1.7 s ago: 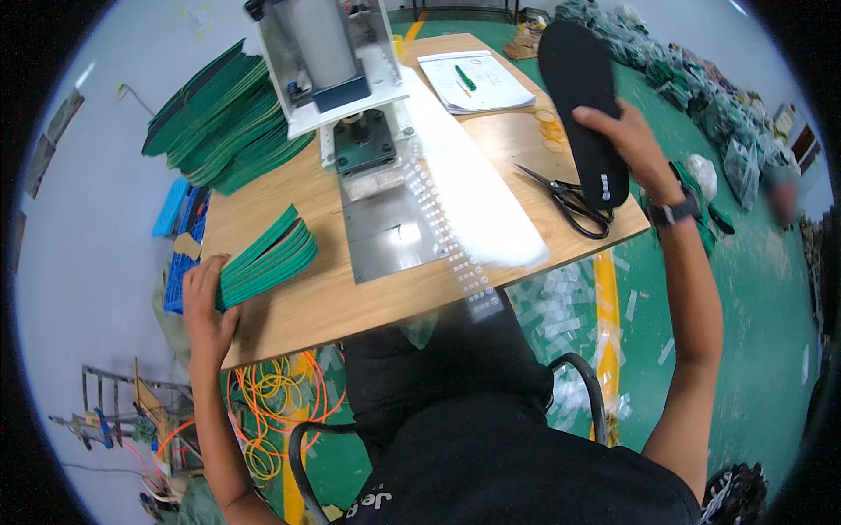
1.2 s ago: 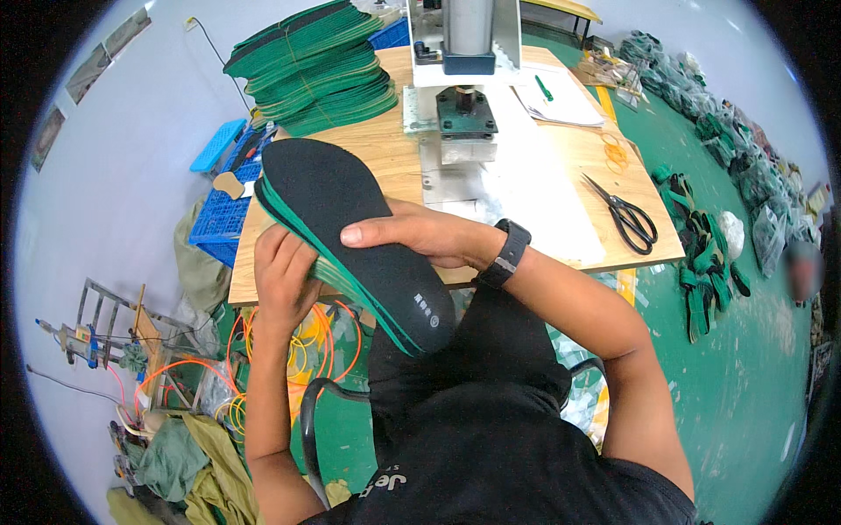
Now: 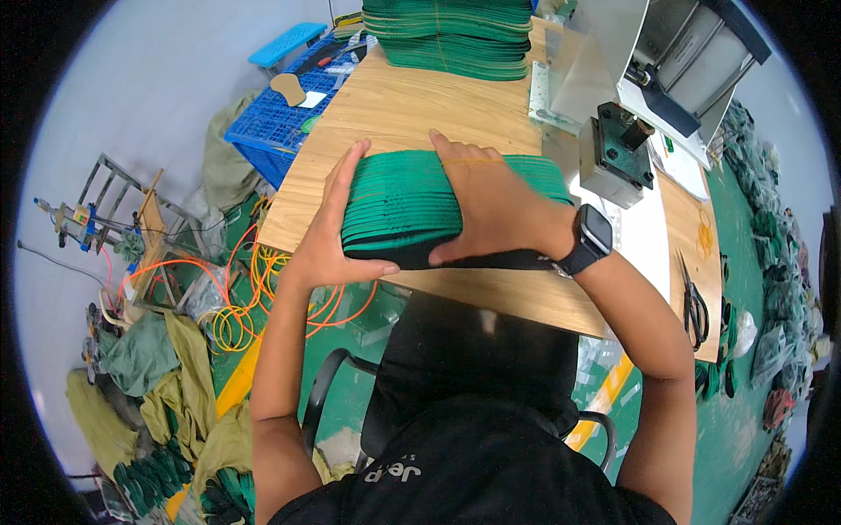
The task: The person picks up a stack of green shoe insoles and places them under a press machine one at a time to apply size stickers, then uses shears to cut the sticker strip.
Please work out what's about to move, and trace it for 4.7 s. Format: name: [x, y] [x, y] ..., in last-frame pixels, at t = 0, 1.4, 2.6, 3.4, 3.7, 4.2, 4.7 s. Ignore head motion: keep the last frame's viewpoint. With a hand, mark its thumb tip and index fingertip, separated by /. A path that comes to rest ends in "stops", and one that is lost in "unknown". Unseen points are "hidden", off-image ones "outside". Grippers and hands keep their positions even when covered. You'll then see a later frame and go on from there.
black-topped green insole stack: [447, 236] [518, 487] [688, 374] [695, 365] [693, 403] [796, 362] hidden
green insole stack: [427, 177] [462, 467] [718, 349] hidden hidden [773, 392] hidden
yellow rubber band: [473, 160] [549, 400] [693, 425] [682, 409] [659, 427] [799, 355] hidden
left hand: [398, 259]/[359, 141] [553, 386]/[560, 379] [654, 454]/[655, 447] [662, 416]/[670, 320] [654, 439]/[684, 362] [613, 314]/[617, 303] [435, 75]/[435, 59]
right hand: [441, 250]/[434, 137] [541, 504]/[513, 401] [672, 403]/[719, 372] [695, 413]/[725, 412] [659, 455]/[690, 420] [809, 368]/[808, 365] [637, 257]/[651, 240]

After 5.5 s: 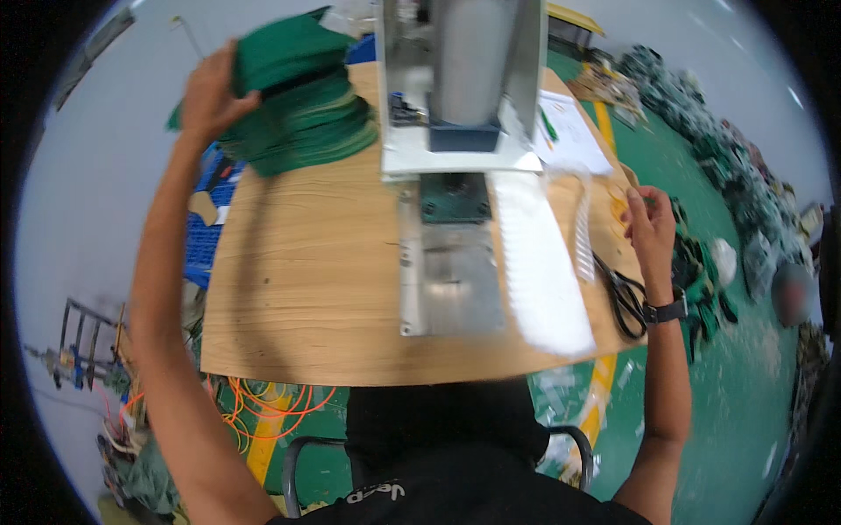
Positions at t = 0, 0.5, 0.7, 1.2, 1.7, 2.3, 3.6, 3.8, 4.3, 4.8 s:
black-topped green insole stack: [282, 46] [298, 290] [300, 305] [301, 295] [345, 307] [405, 363] [386, 347] [391, 348] [378, 361] [401, 365]
tan-faced green insole stack: [280, 72] [264, 295] [275, 310] [278, 319] [266, 228] [259, 234] stops
left hand: [252, 88]/[239, 36] [278, 311]/[242, 262] [290, 326]/[254, 281] [295, 333]/[256, 286] [261, 230]/[250, 195] [363, 367]/[396, 328] [336, 370]/[315, 318] [334, 371]/[312, 316] [313, 352]/[301, 310] [302, 326]/[322, 303]
right hand: [633, 197]/[637, 195] [347, 349]/[362, 302] [299, 346]/[330, 275] [327, 333]/[331, 269] [392, 340]/[397, 306] [444, 399]/[444, 345] [461, 357]/[462, 307] [463, 366]/[465, 312] [482, 347]/[485, 314] [492, 337]/[484, 311]

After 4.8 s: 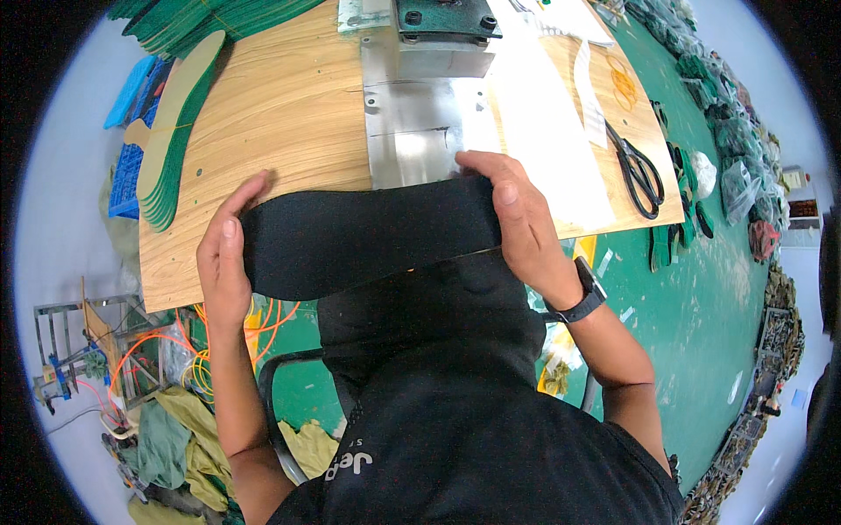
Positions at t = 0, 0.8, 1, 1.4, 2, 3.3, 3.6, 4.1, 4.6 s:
black-topped green insole stack: [372, 239] [350, 172] [347, 136] [346, 107] [354, 110] stops
clear size sticker strip: [586, 89] [586, 89] [586, 89] [586, 89] [585, 66] [464, 239] [431, 237] [454, 251] [449, 291]
black shears: [633, 168] [633, 168] [633, 168] [633, 168] [633, 168] [633, 168] [625, 160] [628, 267] [560, 241]
left hand: [230, 217]/[255, 182] [260, 227]/[215, 134] [257, 180]/[224, 92] [266, 152]/[230, 69] [230, 181]/[191, 125] [478, 203]/[499, 182] [441, 220]/[482, 235] [431, 194]/[470, 217] [440, 304]/[448, 290]
right hand: [498, 190]/[479, 160] [462, 186]/[484, 123] [451, 146]/[485, 92] [447, 118]/[477, 80] [549, 98]/[576, 76] [569, 312]/[582, 268] [639, 187]/[645, 171] [592, 298]/[581, 294] [497, 282]/[516, 262]

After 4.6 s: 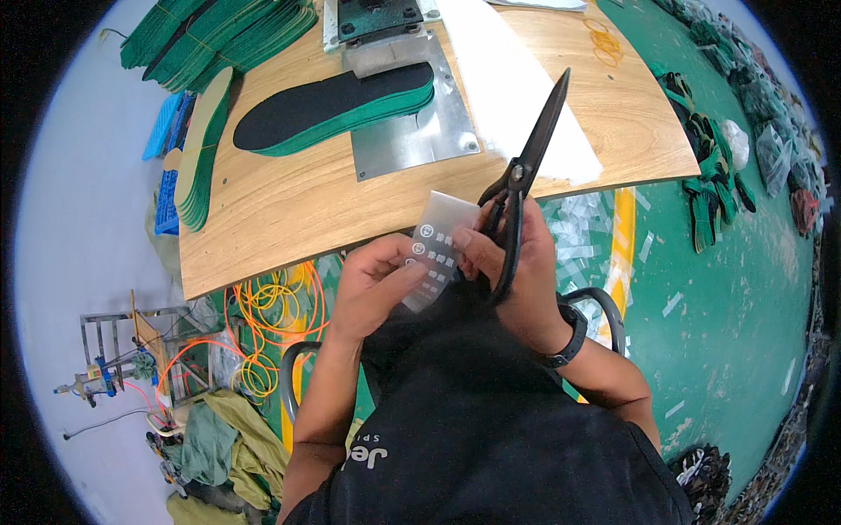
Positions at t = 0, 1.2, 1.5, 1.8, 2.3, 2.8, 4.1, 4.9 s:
clear size sticker strip: [434, 256] [424, 272] [422, 279] [421, 285] [406, 256] [442, 280] [405, 131] [403, 141]
black shears: [518, 184] [492, 299] [491, 306] [608, 226] [638, 100] stops
left hand: [418, 265]/[427, 252] [431, 263]/[433, 258] [430, 274]/[429, 273] [399, 272]/[409, 266] [395, 245]/[395, 219] [402, 246]/[404, 224] [367, 116]/[347, 74] [361, 115]/[345, 77]
right hand: [462, 234]/[485, 215] [497, 346]/[498, 314] [492, 358]/[505, 319] [583, 256]/[611, 238] [497, 203]/[492, 173] [438, 240]/[422, 245] [415, 100]/[408, 118] [415, 97]/[407, 113]

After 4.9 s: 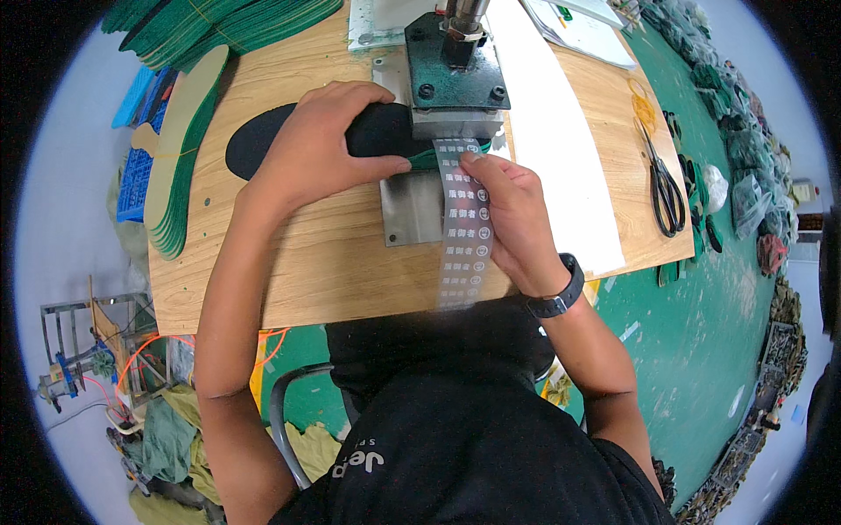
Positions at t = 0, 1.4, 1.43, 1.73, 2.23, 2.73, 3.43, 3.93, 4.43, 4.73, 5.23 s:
black-topped green insole stack: [368, 135] [364, 149] [363, 149] [369, 139] [374, 148] [367, 144] [371, 137] [387, 142] [362, 143] [362, 148] [379, 139]
clear size sticker strip: [463, 223] [464, 225] [464, 224] [462, 226] [493, 241] [460, 216] [459, 229] [507, 241] [461, 219] stops
left hand: [399, 159]/[384, 102] [347, 125]/[345, 126] [349, 125]/[348, 125] [403, 146]/[380, 81] [374, 128]/[371, 118] [348, 90]/[352, 94] [402, 160]/[383, 109] [385, 144]/[368, 122] [334, 97]/[337, 96] [348, 106]/[346, 94] [392, 164]/[377, 101]
right hand: [471, 156]/[458, 173] [464, 157]/[458, 177] [464, 157]/[457, 177] [467, 155]/[457, 177] [506, 227]/[490, 241] [463, 156]/[456, 178] [467, 151]/[458, 176] [544, 172]/[524, 182] [469, 146]/[462, 173] [464, 148]/[458, 179] [469, 161]/[462, 188]

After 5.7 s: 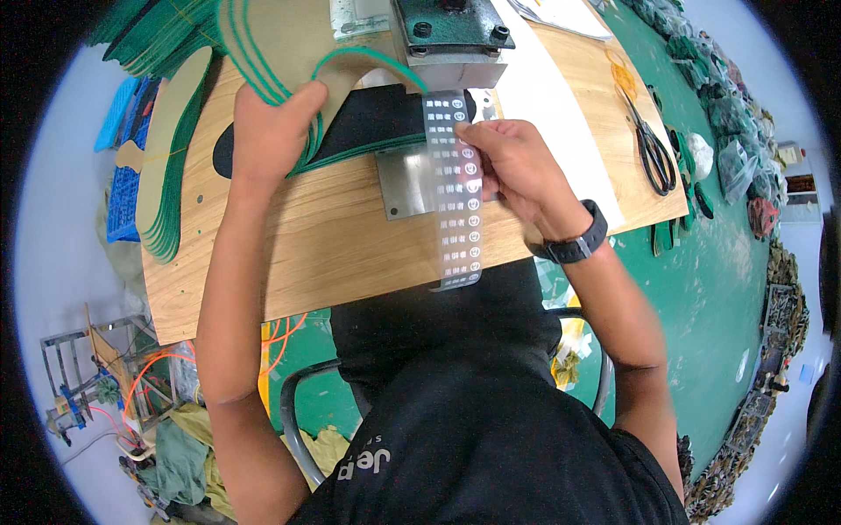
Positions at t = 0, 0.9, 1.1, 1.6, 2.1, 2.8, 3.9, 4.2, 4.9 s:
black-topped green insole stack: [352, 127] [364, 119] [368, 118] [351, 130] [352, 129] [376, 119] [369, 123] [370, 118] [341, 132]
clear size sticker strip: [455, 190] [458, 198] [458, 191] [455, 191] [457, 190] [483, 212] [453, 207] [458, 206] [452, 194]
left hand: [318, 83]/[322, 72] [384, 136]/[374, 64] [378, 136]/[366, 75] [313, 88]/[311, 85] [325, 97]/[319, 100] [370, 132]/[358, 66] [360, 118]/[345, 66] [366, 140]/[352, 58] [302, 92]/[297, 88]
right hand: [461, 129]/[461, 156] [465, 126]/[461, 157] [464, 133]/[460, 156] [456, 126]/[459, 151] [457, 128]/[457, 154] [500, 139]/[492, 157] [458, 131]/[464, 161] [468, 133]/[467, 161] [455, 131]/[458, 157]

